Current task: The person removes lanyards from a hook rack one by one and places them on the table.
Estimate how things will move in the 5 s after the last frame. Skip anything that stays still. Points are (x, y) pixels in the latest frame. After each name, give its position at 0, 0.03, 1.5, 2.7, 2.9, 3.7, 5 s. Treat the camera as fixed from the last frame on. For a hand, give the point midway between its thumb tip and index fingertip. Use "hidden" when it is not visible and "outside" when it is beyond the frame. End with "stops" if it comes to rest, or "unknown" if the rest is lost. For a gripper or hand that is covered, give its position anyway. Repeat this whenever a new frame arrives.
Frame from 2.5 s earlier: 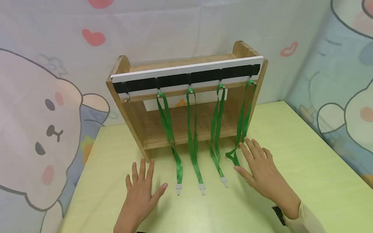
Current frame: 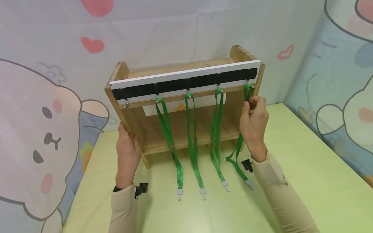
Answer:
green lanyard with white clip: (240, 139) (240, 139) (249, 146) (247, 163) (246, 165) (239, 167) (234, 165)
right hand: (243, 102) (244, 102) (248, 119) (241, 144) (239, 146) (232, 155) (232, 152)

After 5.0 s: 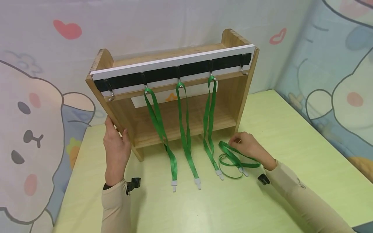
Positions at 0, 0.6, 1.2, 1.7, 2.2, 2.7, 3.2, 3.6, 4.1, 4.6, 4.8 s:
green lanyard with white clip: (209, 126) (209, 126) (209, 126) (209, 126) (209, 128) (213, 129) (209, 134) (209, 137) (211, 144) (210, 153) (210, 154)
right hand: (226, 142) (222, 124) (215, 104) (208, 97) (208, 97) (213, 97) (211, 109) (208, 119) (210, 131) (210, 141) (210, 143)

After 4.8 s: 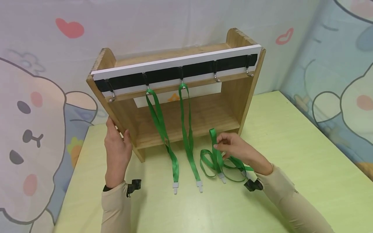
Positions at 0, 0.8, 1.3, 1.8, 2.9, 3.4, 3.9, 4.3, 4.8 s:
green lanyard with white clip: (213, 157) (209, 160) (208, 163) (200, 172) stops
green lanyard with white clip: (188, 136) (188, 136) (188, 136) (188, 136) (188, 136) (187, 138) (189, 141) (188, 144) (188, 147)
right hand: (212, 146) (209, 152) (208, 155) (209, 149) (189, 112) (183, 108) (185, 110) (187, 118) (188, 130)

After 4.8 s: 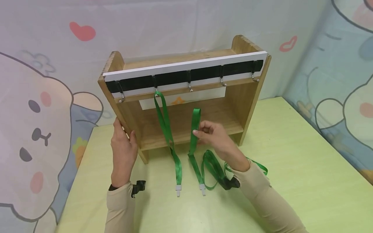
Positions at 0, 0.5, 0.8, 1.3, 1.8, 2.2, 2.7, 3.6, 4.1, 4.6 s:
green lanyard with white clip: (193, 149) (196, 157) (195, 160) (192, 166) (191, 170) (190, 173) (189, 177) stops
right hand: (193, 132) (196, 145) (195, 150) (192, 158) (191, 164) (191, 166) (194, 163) (182, 138) (174, 117) (162, 116)

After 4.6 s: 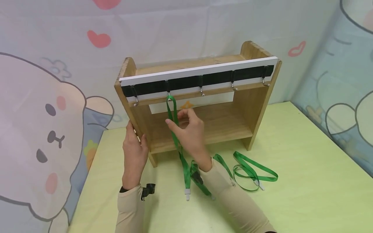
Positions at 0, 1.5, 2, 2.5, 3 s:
green lanyard with white clip: (178, 145) (182, 156) (181, 162) (180, 170) hidden
right hand: (173, 119) (180, 136) (179, 146) (179, 160) unknown

